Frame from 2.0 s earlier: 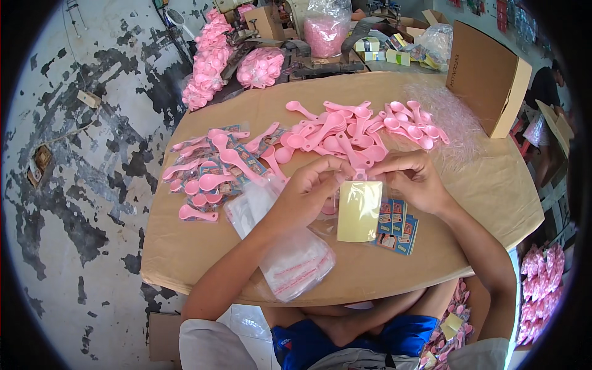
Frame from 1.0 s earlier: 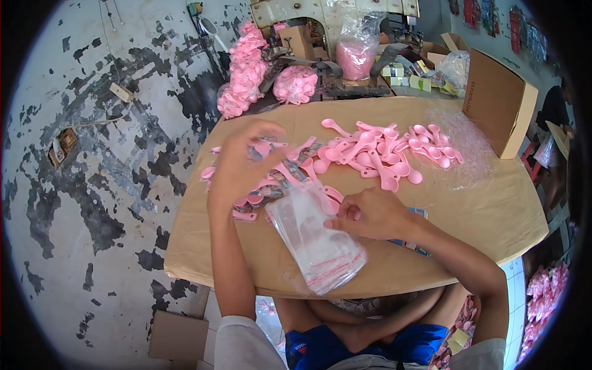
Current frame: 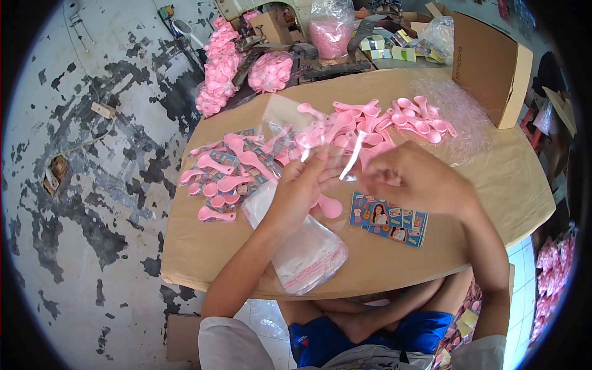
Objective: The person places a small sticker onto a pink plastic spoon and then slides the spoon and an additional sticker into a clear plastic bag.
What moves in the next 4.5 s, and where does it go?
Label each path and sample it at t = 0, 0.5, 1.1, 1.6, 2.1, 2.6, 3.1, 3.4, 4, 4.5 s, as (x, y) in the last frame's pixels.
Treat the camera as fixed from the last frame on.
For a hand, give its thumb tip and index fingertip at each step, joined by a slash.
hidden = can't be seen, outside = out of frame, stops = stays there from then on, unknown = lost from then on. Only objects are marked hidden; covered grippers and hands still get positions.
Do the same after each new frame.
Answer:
clear plastic bag: (305, 137) (291, 140) (287, 144) (308, 162) (322, 168) (260, 140) (255, 139) (261, 138) (370, 158) (368, 199)
blue picture card with yellow back: (372, 212) (361, 179) (351, 148) (337, 154) (296, 166) (248, 143) (242, 142) (248, 142) (369, 165) (371, 214)
pink plastic spoon: hidden hidden hidden hidden hidden hidden (363, 122) (347, 122) (371, 164) (367, 178)
left hand: (325, 147)/(344, 150) (324, 145)/(324, 132) (305, 137)/(305, 127) (334, 152)/(333, 134) (323, 166)/(323, 135) (283, 140)/(270, 111) (261, 129)/(255, 110) (262, 129)/(260, 111) (308, 138)/(305, 119) (360, 190)/(365, 169)
right hand: (373, 198)/(368, 180) (376, 178)/(377, 175) (366, 149)/(358, 149) (353, 157)/(345, 156) (335, 147)/(334, 163) (325, 191)/(326, 185) (370, 109)/(366, 116) (357, 126)/(350, 112) (384, 120)/(380, 115) (367, 136)/(364, 124)

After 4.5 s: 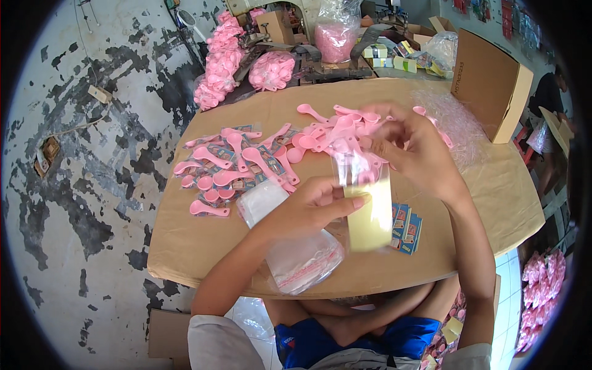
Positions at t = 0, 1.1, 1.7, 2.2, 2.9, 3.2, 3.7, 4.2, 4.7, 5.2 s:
clear plastic bag: (365, 202) (370, 209) (360, 199) (362, 200) (367, 208) (323, 149) (219, 153) stops
blue picture card with yellow back: (368, 216) (370, 221) (361, 212) (362, 207) (367, 211) (326, 149) (217, 155) stops
pink plastic spoon: (366, 180) (372, 188) (366, 179) (362, 173) (297, 162) (264, 157) (219, 151) stops
clear plastic bag: hidden hidden hidden hidden hidden hidden (294, 248) (303, 233) (309, 173) (288, 156)
blue picture card with yellow back: hidden hidden hidden hidden hidden (366, 213) (366, 213) (366, 213) (366, 213) (358, 156)
left hand: (359, 191)/(363, 172) (347, 173)/(356, 161) (346, 163)/(358, 165) (348, 169)/(358, 165) (351, 189)/(341, 188) (312, 150)/(291, 128) (287, 222)/(290, 215) (297, 248)/(292, 244) (329, 158)/(337, 153) (305, 140)/(305, 130)
right hand: (369, 139)/(366, 127) (425, 123)/(428, 125) (369, 183)/(362, 174) (375, 170)/(363, 165) (393, 175)/(381, 179) (369, 182)/(364, 184) (317, 230)/(328, 223) (342, 201)/(338, 199) (376, 211)/(380, 195) (370, 165)/(364, 167)

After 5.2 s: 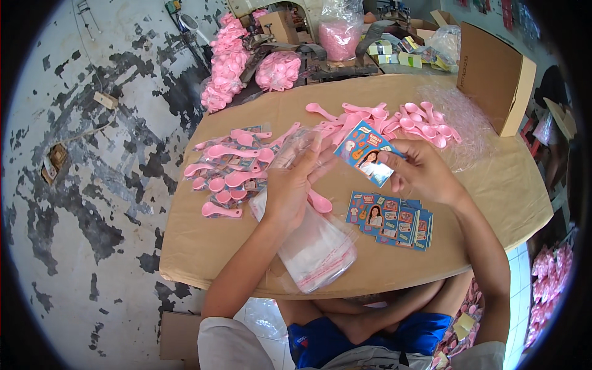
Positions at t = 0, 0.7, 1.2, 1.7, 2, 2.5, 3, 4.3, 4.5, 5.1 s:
clear plastic bag: (301, 155) (339, 166) (246, 139) (260, 141) (258, 137) (323, 138) (371, 176) (371, 193) (362, 187) (361, 190)
blue picture card with yellow back: (370, 154) (335, 163) (231, 141) (247, 142) (245, 140) (307, 134) (373, 186) (368, 213) (365, 197) (361, 201)
pink plastic spoon: (317, 200) (317, 200) (317, 200) (323, 180) (367, 118) (352, 142) hidden (379, 172) (371, 162) (367, 165)
left hand: (317, 138)/(316, 129) (343, 153)/(345, 126) (251, 135)/(258, 106) (271, 133)/(267, 109) (262, 129)/(261, 107) (304, 134)/(320, 121) (376, 192)/(369, 159) (354, 169)/(357, 144) (344, 155)/(354, 142) (341, 154)/(350, 140)
right hand: (382, 162)/(376, 164) (358, 166)/(351, 166) (335, 184)/(323, 181) (350, 171)/(337, 160) (375, 128)/(366, 120) (372, 139)/(364, 131) (374, 138)/(374, 137) (395, 124)/(402, 120) (467, 116)/(466, 119) (373, 165)/(367, 157)

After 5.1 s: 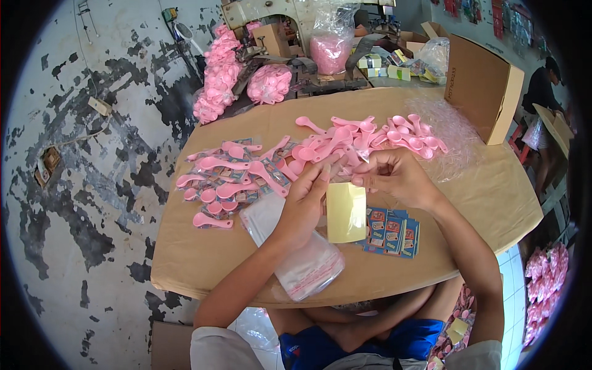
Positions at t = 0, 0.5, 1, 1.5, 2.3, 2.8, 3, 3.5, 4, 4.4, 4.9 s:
clear plastic bag: (346, 202) (356, 214) (359, 221) (270, 143) (222, 166) (222, 166) (222, 166) (222, 166) hidden hidden hidden
blue picture card with yellow back: (346, 213) (356, 218) (359, 224) (274, 144) (220, 168) (220, 168) (220, 168) (220, 168) hidden hidden hidden
pink plastic spoon: (352, 178) (326, 160) (297, 142) (266, 123) (222, 164) (222, 164) (222, 164) (222, 164) hidden hidden hidden
clear plastic bag: hidden hidden hidden hidden (311, 225) (324, 192) (314, 198) (279, 153) (264, 143) (251, 149) (258, 156)
blue picture card with yellow back: hidden hidden hidden hidden hidden (360, 208) (360, 208) (360, 208) (360, 163) (343, 180) (333, 183)
left hand: (326, 168)/(335, 154) (338, 189)/(345, 183) (336, 196)/(340, 197) (271, 153)/(248, 134) (316, 216)/(313, 187) (327, 211)/(330, 190) (339, 198)/(343, 189) (300, 154)/(311, 156) (294, 150)/(304, 148) (291, 150)/(300, 143) (307, 156)/(319, 154)
right hand: (358, 178)/(352, 171) (379, 186)/(368, 181) (385, 194)/(377, 194) (356, 204)/(355, 201) (329, 215)/(331, 211) (358, 150)/(358, 143) (361, 139)/(362, 130) (364, 211)/(375, 189) (367, 167)/(364, 166) (350, 182)/(346, 182) (342, 189)/(337, 187)

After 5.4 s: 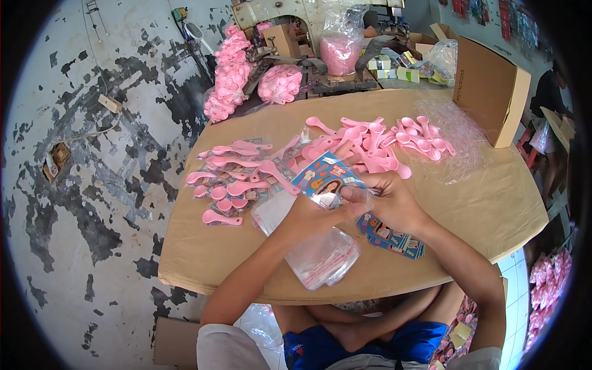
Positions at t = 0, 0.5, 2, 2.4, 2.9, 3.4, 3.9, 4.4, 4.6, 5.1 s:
clear plastic bag: (310, 171) (323, 184) (305, 172) (381, 177) (374, 214) (374, 240) (365, 229) (393, 193) (407, 173) (370, 162)
blue picture card with yellow back: (328, 181) (304, 183) (288, 173) (381, 183) (378, 231) (373, 253) (365, 243) (392, 203) (406, 179) (381, 169)
pink plastic spoon: hidden hidden (346, 167) (377, 179) (381, 193) (384, 218) (375, 207) hidden hidden hidden
left hand: (355, 181)/(354, 150) (339, 196)/(327, 157) (323, 162)/(311, 140) (345, 172)/(330, 146) (360, 181)/(373, 171) (362, 197)/(371, 194) (353, 179)/(369, 177) (390, 226)/(379, 177) (408, 217)/(388, 152) (352, 149)/(352, 146)
right hand: (347, 190)/(336, 182) (364, 166)/(357, 175) (379, 162)/(370, 163) (399, 143)/(395, 149) (380, 166)/(376, 140) (369, 189)/(366, 175) (430, 142)/(429, 141) (428, 130)/(425, 133) (408, 125)/(401, 129) (472, 120)/(465, 113)

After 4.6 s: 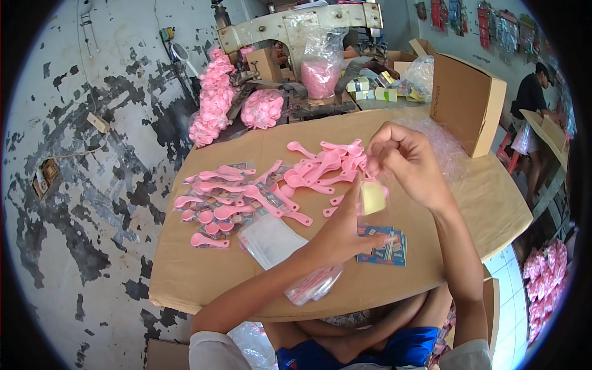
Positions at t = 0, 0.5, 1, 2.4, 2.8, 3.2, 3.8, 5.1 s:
clear plastic bag: (372, 192) (342, 183) (324, 209) (350, 227) (344, 217) (211, 177) (220, 177) (220, 177)
blue picture card with yellow back: (372, 198) (355, 189) (323, 222) (349, 230) (343, 221) (209, 177) (218, 178) (218, 178)
clear plastic bag: hidden hidden hidden hidden hidden (286, 258) (292, 243) (289, 179)
left hand: (385, 231)/(362, 172) (328, 172)/(328, 169) (330, 177)/(331, 181) (331, 197)/(338, 199) (334, 201)/(327, 185) (225, 177)/(219, 157) (282, 218)/(281, 213) (297, 174)/(305, 171)
right hand: (376, 147)/(371, 151) (445, 133)/(438, 127) (379, 188)/(372, 173) (377, 200)/(366, 202) (380, 190)/(372, 197) (310, 247)/(320, 234) (324, 225)/(325, 227) (376, 228)/(377, 220)

